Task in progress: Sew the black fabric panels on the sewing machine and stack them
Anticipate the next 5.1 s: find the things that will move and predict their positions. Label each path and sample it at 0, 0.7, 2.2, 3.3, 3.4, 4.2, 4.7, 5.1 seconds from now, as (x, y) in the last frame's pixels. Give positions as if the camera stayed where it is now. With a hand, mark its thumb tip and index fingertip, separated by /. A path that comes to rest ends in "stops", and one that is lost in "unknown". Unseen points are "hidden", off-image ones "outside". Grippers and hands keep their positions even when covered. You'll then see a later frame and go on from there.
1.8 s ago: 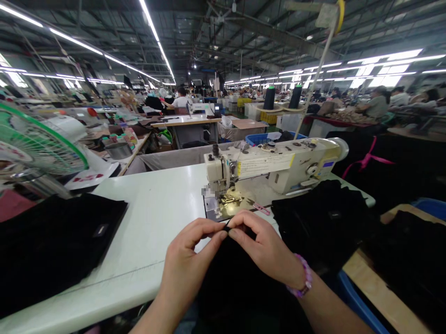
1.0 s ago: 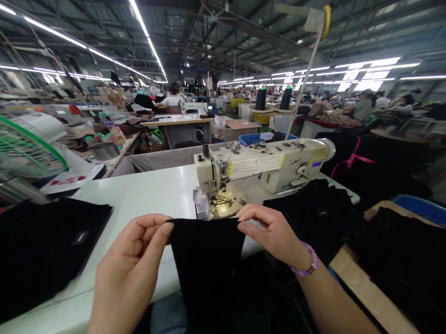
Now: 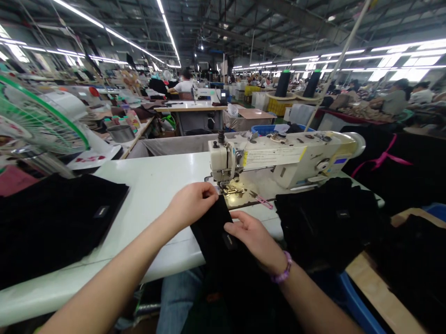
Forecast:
black fabric panel with label: (220, 250) (213, 244) (211, 237) (207, 225) (205, 226) (204, 225) (210, 226) (216, 230)
left hand: (215, 198)/(215, 203) (217, 192)/(216, 195) (216, 189)/(216, 193) (198, 270)/(195, 274) (191, 269)/(192, 272) (189, 271)/(201, 273) (188, 268)/(199, 279) (207, 265)/(212, 286)
right hand: (222, 224)/(222, 220) (222, 219)/(220, 211) (220, 216)/(220, 209) (208, 256)/(200, 258) (208, 256)/(196, 256) (204, 267)/(189, 261) (237, 243)/(235, 239) (238, 244)/(240, 255)

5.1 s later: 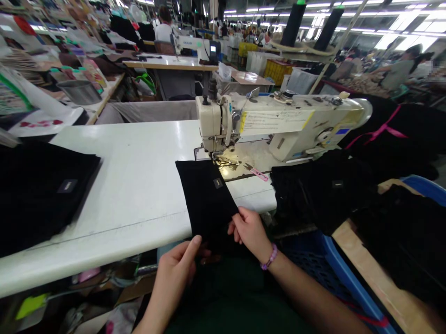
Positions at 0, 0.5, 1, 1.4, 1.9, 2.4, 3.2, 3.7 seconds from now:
black fabric panel with label: (207, 202) (207, 201) (207, 198) (208, 197) (201, 176) (198, 164) (193, 146) (189, 135)
left hand: (198, 237)/(204, 253) (201, 239)/(205, 254) (188, 236)/(182, 251) (225, 223)/(229, 216) (222, 208)/(225, 197) (217, 194)/(221, 183) (213, 179)/(215, 179) (210, 166)/(213, 167)
right hand: (231, 215)/(232, 225) (231, 211)/(232, 222) (227, 211)/(231, 223) (232, 211)/(232, 222) (230, 217)/(226, 222) (228, 204)/(222, 208) (219, 178)/(216, 179) (218, 174)/(215, 175)

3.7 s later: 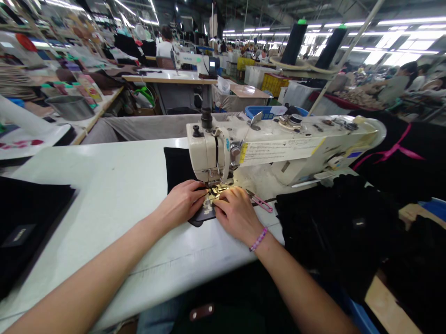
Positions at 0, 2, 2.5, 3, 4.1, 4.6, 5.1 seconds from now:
black fabric panel with label: (181, 171) outside stops
black fabric panel with label: (341, 225) (341, 225) (341, 225) (431, 245) (161, 272) (186, 272) (196, 324)
right hand: (217, 207)/(214, 208) (247, 237)/(240, 230) (325, 233)/(323, 232) (378, 266)/(382, 265) (275, 236)/(272, 230) (292, 256)/(266, 198) (254, 269)/(241, 240)

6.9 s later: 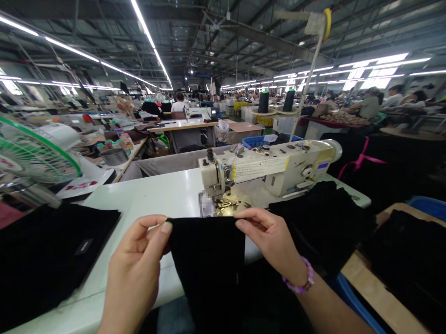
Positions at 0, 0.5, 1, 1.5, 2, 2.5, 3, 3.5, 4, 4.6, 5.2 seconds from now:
black fabric panel with label: (208, 269) (224, 266) (212, 268) (212, 261) (211, 260) (211, 259) (211, 241) (205, 243) (202, 245) (205, 245) (209, 244)
left hand: (169, 223)/(166, 223) (215, 230)/(226, 230) (212, 211)/(212, 217) (213, 206)/(212, 210) (213, 206)/(212, 210) (212, 204)/(212, 209) (203, 234)/(202, 224) (195, 300)/(194, 306) (191, 304)/(193, 312) (186, 294)/(189, 311) (193, 294)/(192, 316)
right hand: (236, 223)/(234, 221) (224, 230)/(223, 221) (222, 241)/(222, 232) (223, 233)/(218, 229) (222, 232)/(218, 228) (222, 231)/(218, 227) (232, 240)/(224, 232) (203, 291)/(195, 291) (203, 291)/(191, 294) (233, 258)/(226, 245) (234, 256)/(237, 272)

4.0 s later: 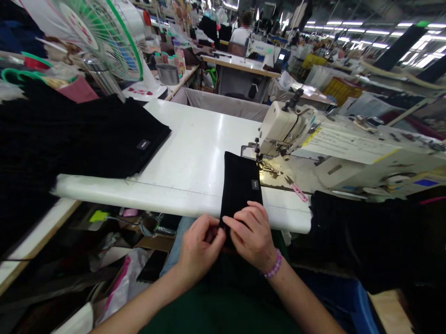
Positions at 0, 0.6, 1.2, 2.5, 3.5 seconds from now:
black fabric panel with label: (240, 189) (247, 190) (249, 192) (254, 167) (253, 146)
left hand: (219, 227)/(219, 233) (217, 218)/(214, 230) (221, 221)/(214, 234) (257, 200)/(263, 190) (257, 184)/(258, 180)
right hand: (233, 224)/(223, 221) (264, 214)/(262, 200) (266, 213)/(261, 225) (264, 219)/(258, 219) (260, 179)/(257, 182)

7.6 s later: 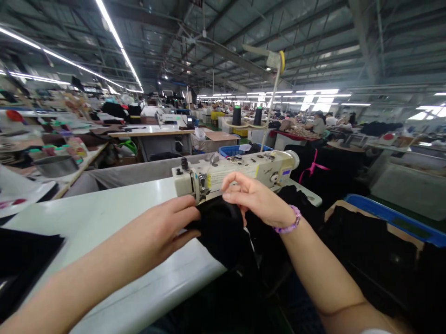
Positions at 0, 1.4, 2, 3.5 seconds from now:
black fabric panel with label: (223, 232) (181, 264) (180, 273) (192, 258)
left hand: (199, 227)/(199, 229) (180, 231)/(185, 230) (182, 236)/(191, 233) (177, 233)/(186, 228)
right hand: (224, 199)/(222, 194) (193, 239)/(201, 224) (193, 232)/(195, 236) (196, 220)/(197, 225)

